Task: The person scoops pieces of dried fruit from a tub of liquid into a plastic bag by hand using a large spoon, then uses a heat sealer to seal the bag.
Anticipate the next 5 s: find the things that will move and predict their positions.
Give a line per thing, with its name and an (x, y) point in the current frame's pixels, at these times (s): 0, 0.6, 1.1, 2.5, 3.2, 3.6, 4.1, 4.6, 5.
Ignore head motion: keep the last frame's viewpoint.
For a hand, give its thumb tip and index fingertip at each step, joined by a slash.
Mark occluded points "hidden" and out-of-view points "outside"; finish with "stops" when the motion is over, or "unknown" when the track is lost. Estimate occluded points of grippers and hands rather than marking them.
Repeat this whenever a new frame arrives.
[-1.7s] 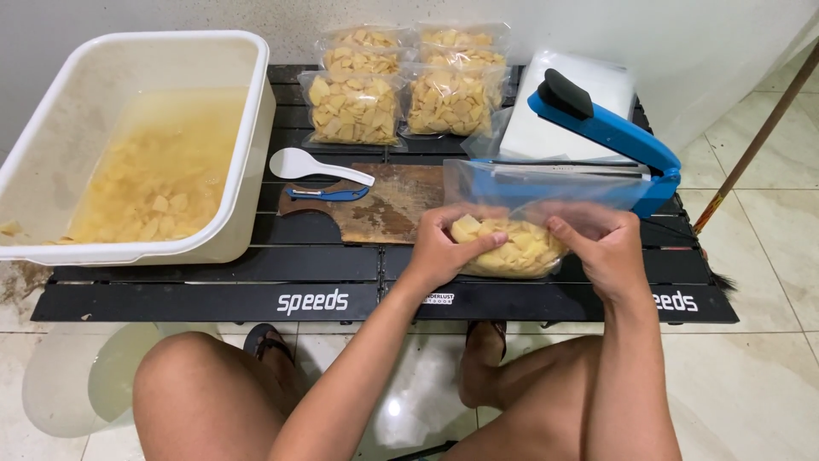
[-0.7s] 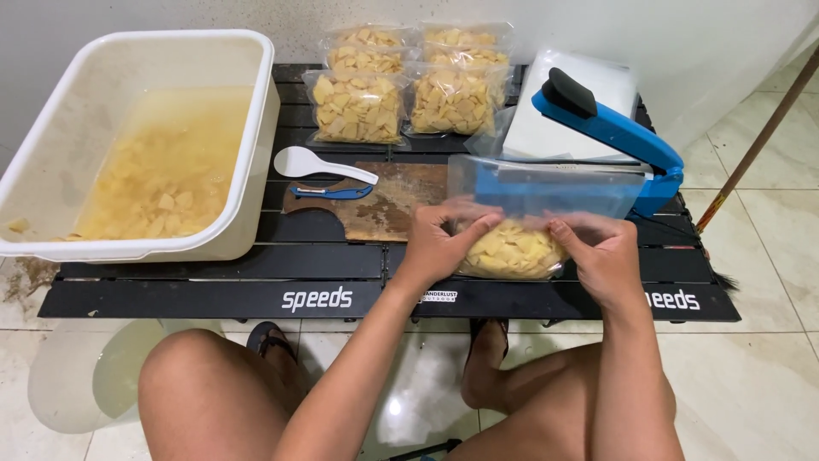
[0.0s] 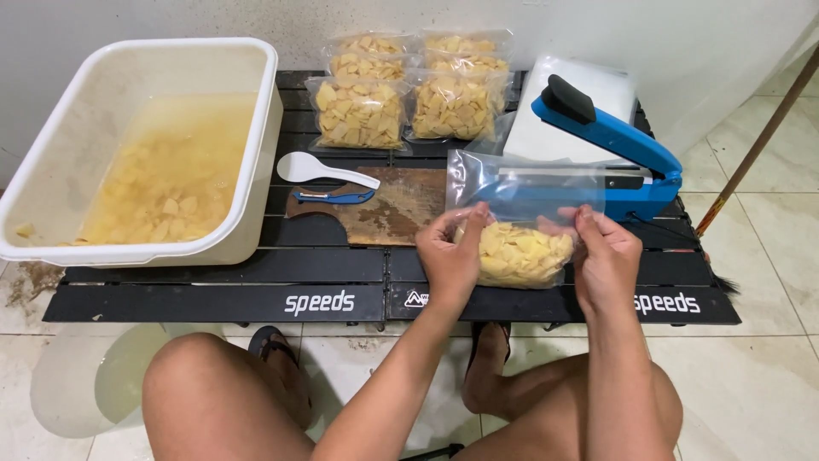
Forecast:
clear plastic bag of yellow fruit slices: (522, 241) (547, 224) (547, 217) (552, 217) (551, 215) (555, 218) (563, 221) stops
left hand: (489, 205)/(485, 211) (517, 175)/(510, 186) (515, 168)/(509, 166) (582, 131)/(573, 136) (578, 120)/(582, 117) (587, 122)/(598, 116) (584, 125)/(602, 117) (535, 133)/(522, 144) (515, 221)/(509, 217)
right hand: (584, 207)/(565, 205) (610, 175)/(628, 179) (608, 158)/(631, 163) (605, 189)/(641, 200) (578, 219)/(587, 215) (586, 216)/(589, 221) (629, 189)/(619, 200) (633, 198)/(631, 198) (621, 211)/(623, 204)

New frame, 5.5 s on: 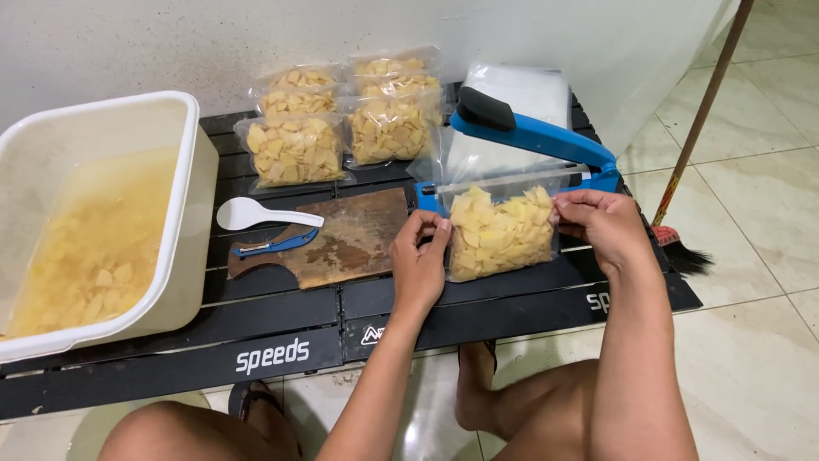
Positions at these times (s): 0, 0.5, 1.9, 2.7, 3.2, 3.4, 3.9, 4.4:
clear plastic bag of yellow fruit slices: (500, 228) (505, 223) (485, 217) (501, 220) (512, 227) (509, 230) (509, 233) (512, 237)
blue heat sealer: (527, 160) (527, 160) (527, 160) (527, 160) (513, 176) (510, 179) (511, 183) (514, 186)
left hand: (440, 221)/(447, 232) (514, 266)/(454, 228) (503, 248)/(487, 239) (506, 243)/(493, 234) (497, 244)/(494, 240) (495, 245)/(493, 239) (508, 247)/(495, 240) (506, 255)/(495, 245)
right hand: (561, 204)/(557, 198) (560, 199)/(555, 193) (472, 218)/(483, 180) (515, 187)/(510, 151) (487, 165)/(458, 135) (484, 175)/(452, 148) (469, 177)/(449, 162) (474, 182)/(451, 168)

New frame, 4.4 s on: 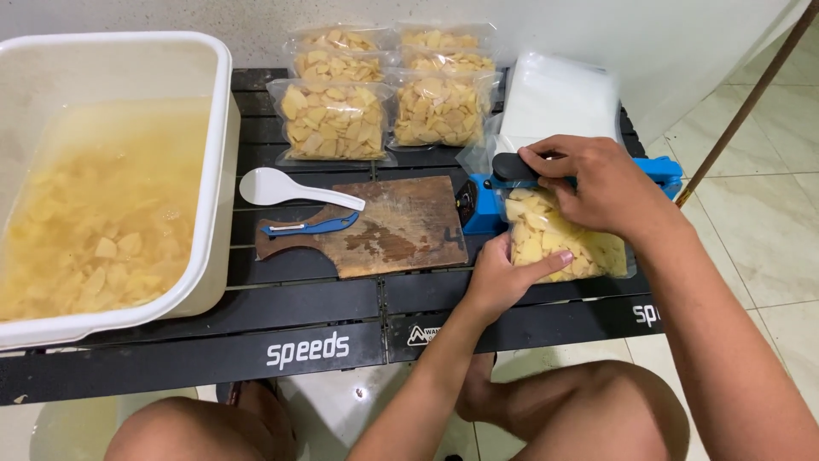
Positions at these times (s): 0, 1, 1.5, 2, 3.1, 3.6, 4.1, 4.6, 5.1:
blue heat sealer: (561, 186) (561, 184) (573, 182) (587, 180) (592, 177) (597, 179) stops
left hand: (574, 261)/(549, 247) (565, 244)/(509, 234) (546, 228)/(516, 219) (529, 165)/(538, 156) (521, 191)/(531, 193) (499, 196)/(540, 187) (501, 197)/(534, 187) (501, 201)/(531, 186) (514, 186)/(524, 181)
right hand: (546, 181)/(522, 163) (558, 184)/(528, 157) (547, 181)/(524, 160) (539, 177)/(527, 157) (608, 198)/(611, 179) (611, 193)/(613, 180) (611, 194)/(611, 179) (613, 190)/(621, 167) (626, 186)/(632, 172)

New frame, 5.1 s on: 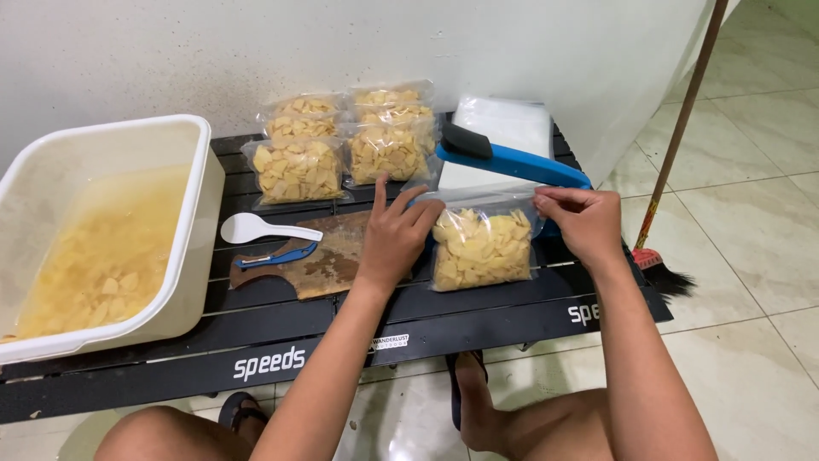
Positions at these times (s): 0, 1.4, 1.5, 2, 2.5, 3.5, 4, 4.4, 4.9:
clear plastic bag of yellow fruit slices: (482, 245) (453, 277) (452, 277) (464, 287) (461, 288) (333, 179) (388, 162) (391, 172) (391, 170)
left hand: (433, 208)/(440, 203) (391, 268)/(396, 266) (390, 266)/(395, 267) (452, 341)/(391, 247) (445, 342)/(413, 303) (318, 220)/(293, 197) (369, 200)/(348, 183) (370, 205)/(348, 188) (368, 204)/(341, 180)
right hand: (538, 200)/(541, 188) (522, 234)/(523, 263) (521, 233)/(518, 258) (543, 241)/(532, 265) (484, 299)/(493, 259) (345, 187)/(373, 148) (401, 174)/(431, 140) (408, 187)/(435, 164) (408, 187)/(435, 170)

